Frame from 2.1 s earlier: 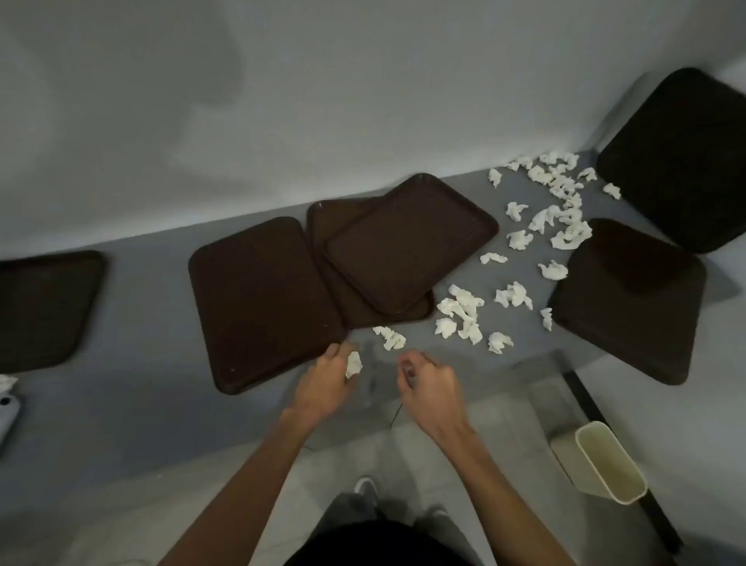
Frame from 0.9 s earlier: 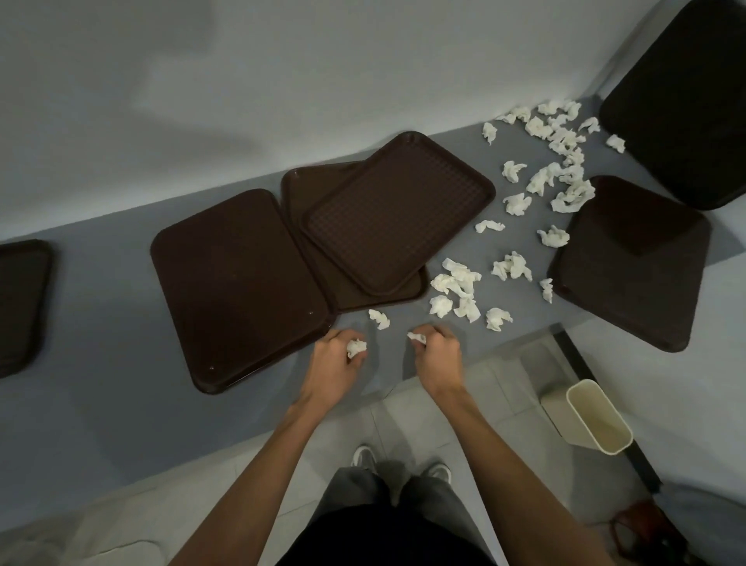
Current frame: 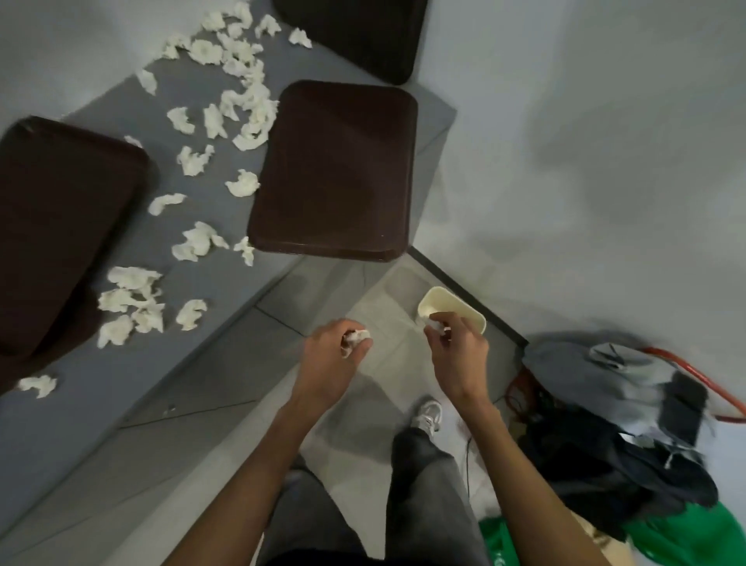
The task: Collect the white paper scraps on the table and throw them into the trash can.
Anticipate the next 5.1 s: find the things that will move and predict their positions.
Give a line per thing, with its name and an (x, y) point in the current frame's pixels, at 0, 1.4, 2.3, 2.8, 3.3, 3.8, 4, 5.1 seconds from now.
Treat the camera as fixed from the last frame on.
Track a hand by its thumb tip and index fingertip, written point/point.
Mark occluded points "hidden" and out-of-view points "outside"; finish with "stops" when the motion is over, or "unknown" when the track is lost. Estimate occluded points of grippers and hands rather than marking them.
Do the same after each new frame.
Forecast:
crumpled white paper scrap: (357, 337) (449, 301) hidden hidden hidden hidden hidden hidden
small white paper scrap: (38, 385) (38, 385) (38, 385) (38, 385) (38, 385) (55, 385) (54, 386) (317, 317)
crumpled white paper scrap: (191, 313) (191, 313) (191, 313) (191, 313) (191, 313) (192, 316) (206, 305) (372, 311)
left hand: (367, 340)/(364, 335) (454, 305)/(446, 292) (382, 328)/(373, 319) (160, 399)/(152, 390) (25, 413)/(5, 392) (53, 401)/(51, 391) (45, 395)/(45, 384) (323, 316)/(320, 312)
right hand: (431, 328)/(434, 320) (463, 310)/(469, 300) (421, 313)/(420, 306) (202, 357)/(201, 354) (86, 374)/(81, 374) (143, 326)/(136, 322) (162, 320)/(159, 295) (373, 304)/(363, 301)

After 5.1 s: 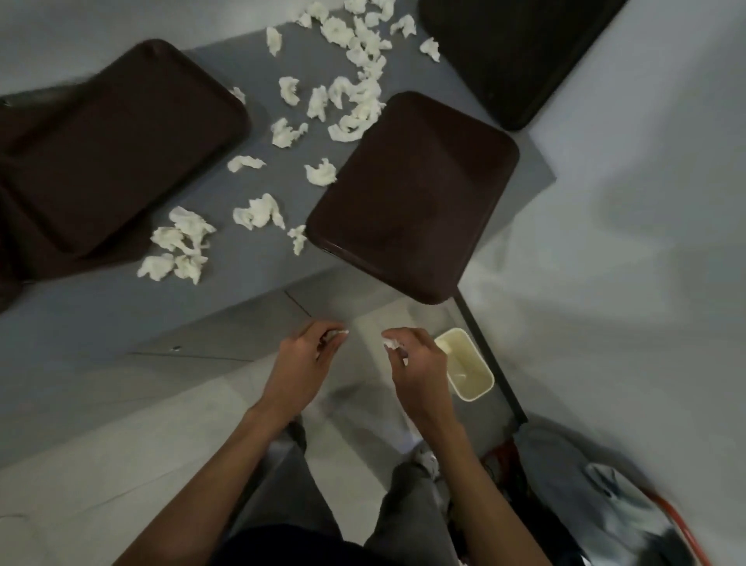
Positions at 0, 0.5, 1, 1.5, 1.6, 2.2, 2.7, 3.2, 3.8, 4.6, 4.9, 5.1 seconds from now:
small white paper scrap: (338, 334) (466, 371) hidden hidden hidden hidden hidden hidden hidden hidden hidden hidden
crumpled white paper scrap: (392, 343) (500, 366) hidden hidden hidden hidden hidden hidden hidden hidden hidden hidden
elongated white paper scrap: (245, 162) (245, 162) (245, 162) (245, 162) (245, 162) (245, 162) (245, 162) (245, 162) (245, 162) (258, 157) (273, 173) (269, 172)
rounded white paper wad: (321, 173) (321, 173) (321, 173) (321, 173) (321, 173) (321, 173) (321, 173) (321, 173) (322, 174) (303, 192) (311, 193) (312, 181)
left hand: (344, 337)/(343, 331) (477, 369)/(472, 367) (472, 364)/(468, 362) (468, 363)/(462, 354) (469, 361)/(463, 350) (448, 370)/(442, 360) (342, 386)/(342, 379) (244, 318)/(247, 308) (229, 203)/(232, 191) (258, 181)/(263, 148) (262, 172)/(264, 172) (257, 169)/(258, 172)
right hand: (396, 344)/(388, 336) (510, 369)/(513, 367) (479, 367)/(483, 362) (470, 371)/(474, 363) (471, 372)/(476, 364) (488, 377)/(492, 369) (405, 372)/(413, 357) (307, 293)/(314, 284) (320, 174)/(321, 154) (296, 189)/(290, 170) (307, 189)/(300, 175) (306, 177)/(302, 164)

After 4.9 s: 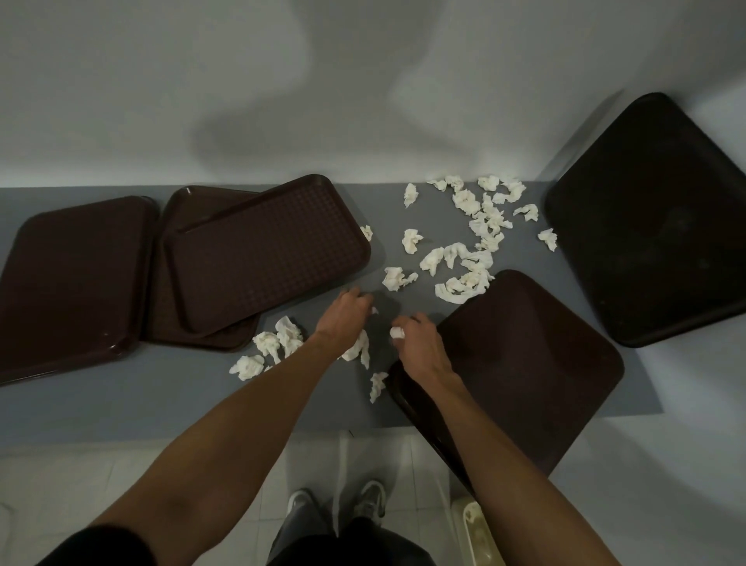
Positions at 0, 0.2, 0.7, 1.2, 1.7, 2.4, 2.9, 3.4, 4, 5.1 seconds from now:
elongated white paper scrap: (372, 308) (370, 310) (368, 365) (431, 512) outside (492, 564) hidden hidden hidden hidden
rounded white paper wad: (397, 333) (404, 325) (429, 381) (493, 552) outside (497, 562) hidden hidden hidden hidden
small twisted white paper scrap: (378, 385) (378, 385) (378, 385) (378, 385) (378, 385) (378, 385) (378, 385) (378, 385) (378, 385) (368, 374)
left hand: (364, 309)/(366, 308) (362, 310)/(362, 312) (362, 374)/(377, 366) (436, 524)/(440, 520) outside outside/(492, 561) outside/(495, 533) outside/(475, 530) (379, 561)/(369, 522) (329, 358)/(337, 335)
right hand: (399, 339)/(396, 322) (403, 332)/(402, 317) (420, 399)/(428, 385) outside outside outside/(511, 555) outside/(522, 563) outside outside/(460, 551) (372, 373)/(372, 373)

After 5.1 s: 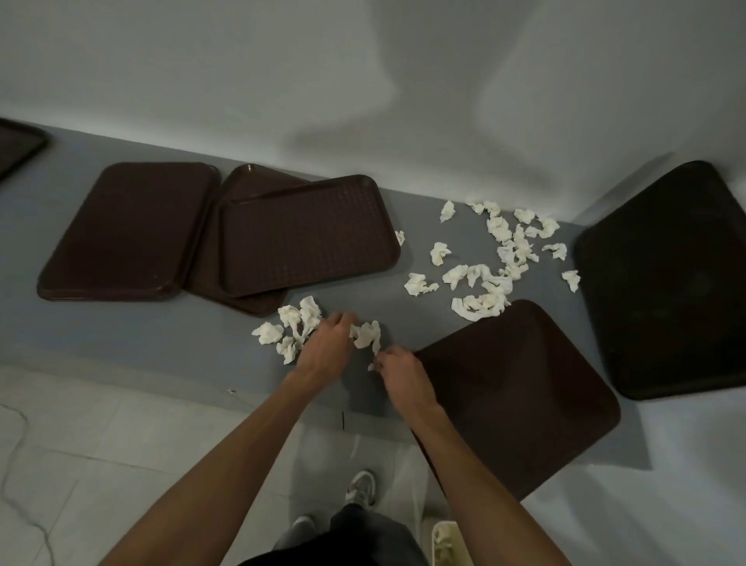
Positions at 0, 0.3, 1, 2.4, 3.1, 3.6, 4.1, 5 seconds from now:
large crumpled white paper scrap: (366, 335) (371, 331) (357, 327) outside hidden hidden hidden hidden
small twisted white paper scrap: (374, 364) (387, 343) (399, 339) outside outside outside hidden hidden
left hand: (344, 340)/(355, 322) (350, 335)/(363, 323) (344, 326)/(352, 319) outside outside/(455, 552) (451, 565)/(452, 550) outside/(467, 559) (351, 554)/(352, 509)
right hand: (379, 363)/(378, 364) (396, 349)/(391, 341) (396, 340)/(399, 336) outside outside outside outside outside/(435, 558)

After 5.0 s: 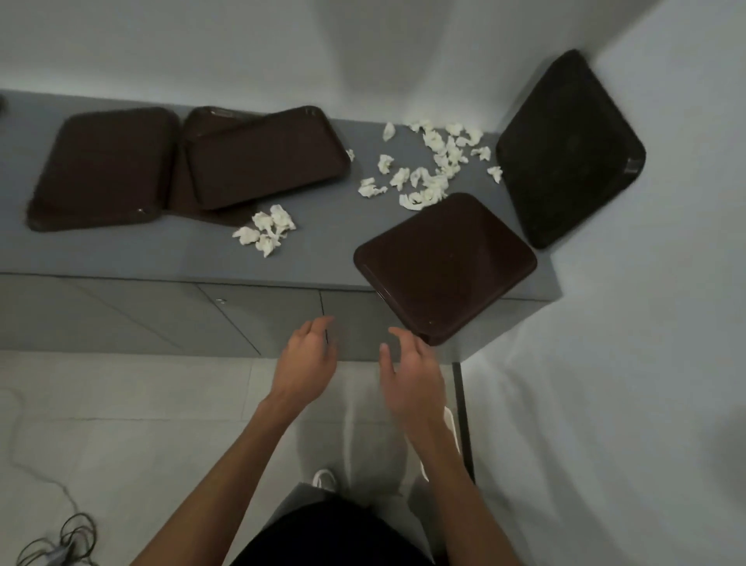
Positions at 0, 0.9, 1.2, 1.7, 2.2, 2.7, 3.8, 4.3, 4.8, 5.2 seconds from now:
crumpled white paper scrap: (371, 188) (371, 188) (376, 188) (372, 203) (358, 195) (346, 195) (454, 346) (460, 430) (436, 428) (432, 436)
crumpled white paper scrap: (400, 179) (400, 179) (400, 179) (400, 179) (387, 183) (387, 178) (491, 373) (491, 446) (454, 455) hidden
left hand: (332, 342)/(330, 318) (360, 191)/(361, 188) (375, 183)/(373, 171) (368, 193)/(369, 191) (350, 183)/(361, 178) (349, 189)/(350, 182) (464, 338)/(463, 341) (475, 431)/(475, 423) (449, 433)/(446, 428) (439, 442)/(439, 433)
right hand: (386, 345)/(392, 331) (394, 203)/(399, 192) (403, 182)/(406, 176) (405, 180)/(404, 174) (394, 183)/(390, 176) (388, 175)/(388, 170) (498, 376)/(505, 368) (493, 452)/(494, 445) (456, 459)/(457, 451) (451, 437)/(448, 436)

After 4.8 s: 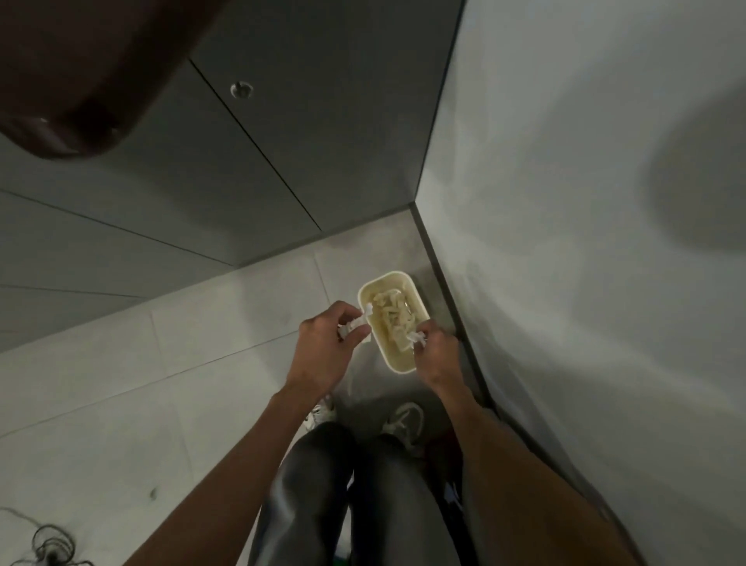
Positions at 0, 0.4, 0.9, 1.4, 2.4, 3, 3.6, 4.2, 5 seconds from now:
crumpled white paper scrap: (359, 320) (372, 325) (397, 319) hidden hidden hidden hidden hidden hidden
crumpled white paper scrap: outside outside outside outside outside outside outside outside (51, 299)
crumpled white paper scrap: outside outside outside outside outside outside outside outside (222, 301)
left hand: (368, 327)/(361, 319) (374, 337)/(371, 322) (376, 316)/(376, 303) (314, 328)/(319, 314) outside outside outside outside (53, 303)/(53, 278)
right hand: (417, 343)/(417, 332) (396, 319)/(394, 319) (399, 312)/(402, 308) (383, 308)/(390, 299) unknown

